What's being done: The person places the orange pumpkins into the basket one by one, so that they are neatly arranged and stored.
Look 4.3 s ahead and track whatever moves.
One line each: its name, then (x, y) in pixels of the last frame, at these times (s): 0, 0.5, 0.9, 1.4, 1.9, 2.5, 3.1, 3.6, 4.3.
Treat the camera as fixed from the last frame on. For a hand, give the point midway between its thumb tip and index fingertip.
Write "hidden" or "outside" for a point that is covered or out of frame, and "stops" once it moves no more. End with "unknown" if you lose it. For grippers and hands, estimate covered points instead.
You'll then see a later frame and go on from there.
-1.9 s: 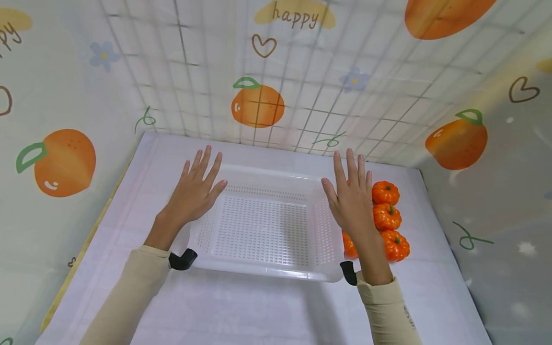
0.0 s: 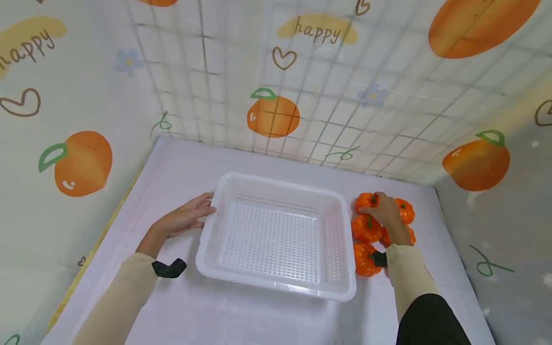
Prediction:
small orange pumpkin: (367, 203) (370, 200) (370, 192) (363, 177) (354, 169) (334, 160) (309, 159) (281, 169) (248, 195)
right hand: (383, 200) (384, 197) (384, 188) (377, 175) (368, 166) (348, 158) (324, 158) (296, 168) (264, 194)

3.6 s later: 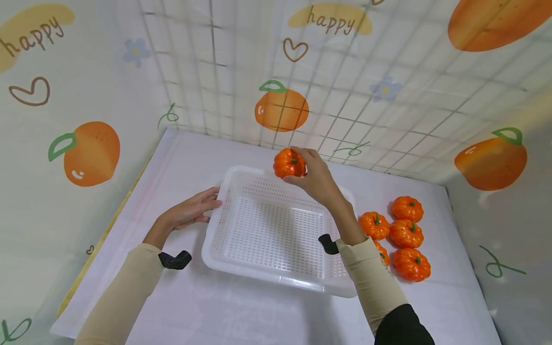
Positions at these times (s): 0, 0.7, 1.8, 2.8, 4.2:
small orange pumpkin: (289, 164) (255, 190) (248, 204) stops
right hand: (304, 164) (272, 189) (264, 203) (282, 183) (392, 179)

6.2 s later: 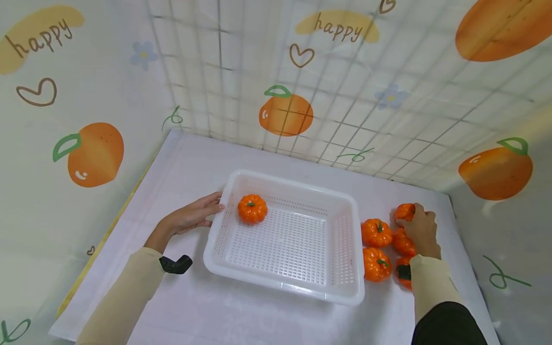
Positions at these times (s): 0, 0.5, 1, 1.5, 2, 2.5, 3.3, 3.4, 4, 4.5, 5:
small orange pumpkin: (406, 214) (407, 206) (402, 194) (382, 178) (362, 168) (341, 167) (308, 183) (306, 184) (296, 195) (286, 206) (286, 212)
right hand: (419, 213) (421, 205) (415, 191) (397, 176) (375, 167) (353, 168) (322, 186) (319, 188) (309, 198) (300, 211) (301, 216)

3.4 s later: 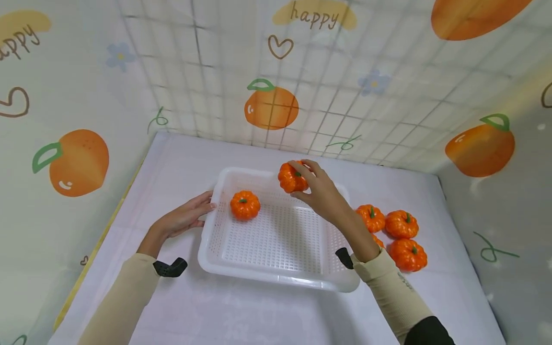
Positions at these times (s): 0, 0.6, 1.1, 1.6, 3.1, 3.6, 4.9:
small orange pumpkin: (293, 177) (284, 189) (276, 200) (276, 207) stops
right hand: (307, 179) (299, 191) (290, 204) (292, 209) (291, 202) (310, 189) (394, 199)

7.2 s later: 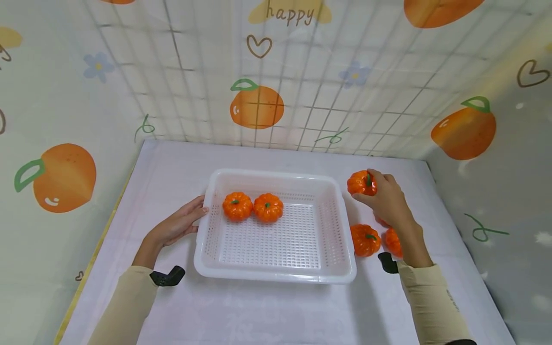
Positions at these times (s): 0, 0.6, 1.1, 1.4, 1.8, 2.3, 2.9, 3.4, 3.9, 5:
small orange pumpkin: (362, 185) (337, 176) (315, 182) (307, 188) (299, 200) (298, 206) (296, 209) stops
right hand: (374, 182) (351, 174) (330, 181) (322, 187) (314, 199) (313, 203) (311, 208) (311, 202) (320, 194) (378, 181)

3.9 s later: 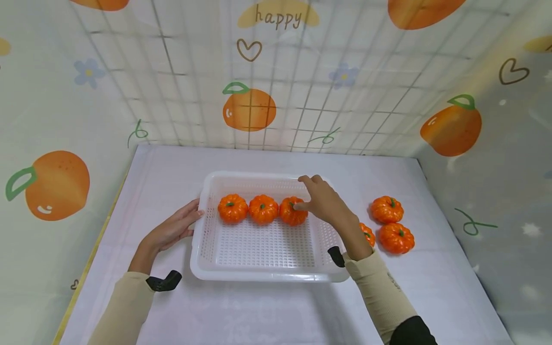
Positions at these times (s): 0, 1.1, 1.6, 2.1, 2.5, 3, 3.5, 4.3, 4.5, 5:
small orange pumpkin: (386, 210) (386, 210) (386, 210) (381, 211) (381, 210) (377, 202) (361, 186) (312, 170) (301, 168) (279, 171)
right hand: (313, 193) (370, 179) (395, 187) (397, 200) (394, 204) (391, 197) (379, 181) (341, 167) (328, 164) (297, 170)

